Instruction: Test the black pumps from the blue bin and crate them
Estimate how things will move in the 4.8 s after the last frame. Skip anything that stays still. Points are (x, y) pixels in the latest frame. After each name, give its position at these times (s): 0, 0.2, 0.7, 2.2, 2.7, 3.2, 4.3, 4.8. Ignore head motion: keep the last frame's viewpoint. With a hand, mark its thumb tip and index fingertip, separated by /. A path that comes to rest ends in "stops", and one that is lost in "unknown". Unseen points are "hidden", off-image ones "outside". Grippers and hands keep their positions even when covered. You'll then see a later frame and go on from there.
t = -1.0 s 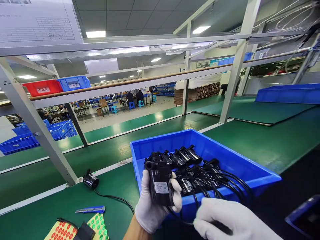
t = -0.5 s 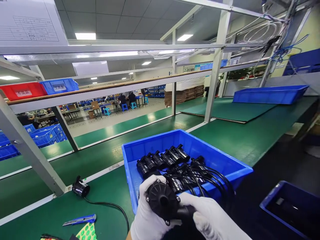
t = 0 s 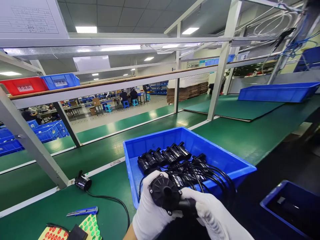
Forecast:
black pump with power cord: (165, 193) (167, 192) hidden (74, 98) (87, 143) (92, 169) stops
black pump with power cord: hidden hidden hidden hidden hidden hidden (184, 184) (203, 224)
left hand: (184, 212)/(159, 174) (188, 215)/(162, 175) (146, 175)/(150, 167) (115, 133)/(114, 124) (91, 157)/(89, 155) (102, 145)/(101, 141) (166, 165)/(197, 179) outside/(189, 201)
right hand: (193, 204)/(173, 208) (186, 205)/(178, 209) unknown

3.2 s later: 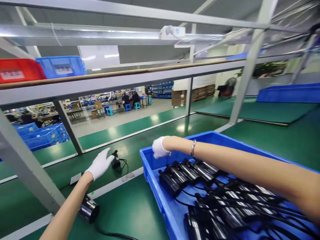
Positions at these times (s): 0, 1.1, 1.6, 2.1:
left hand: (112, 155)/(109, 148) outside unknown

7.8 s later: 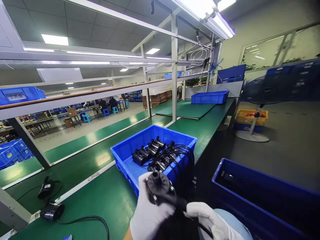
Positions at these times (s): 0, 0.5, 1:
black pump with power cord: (160, 189) (167, 204) (174, 204)
left hand: (171, 194)/(161, 181) (184, 217)/(163, 187) (189, 220)/(164, 187)

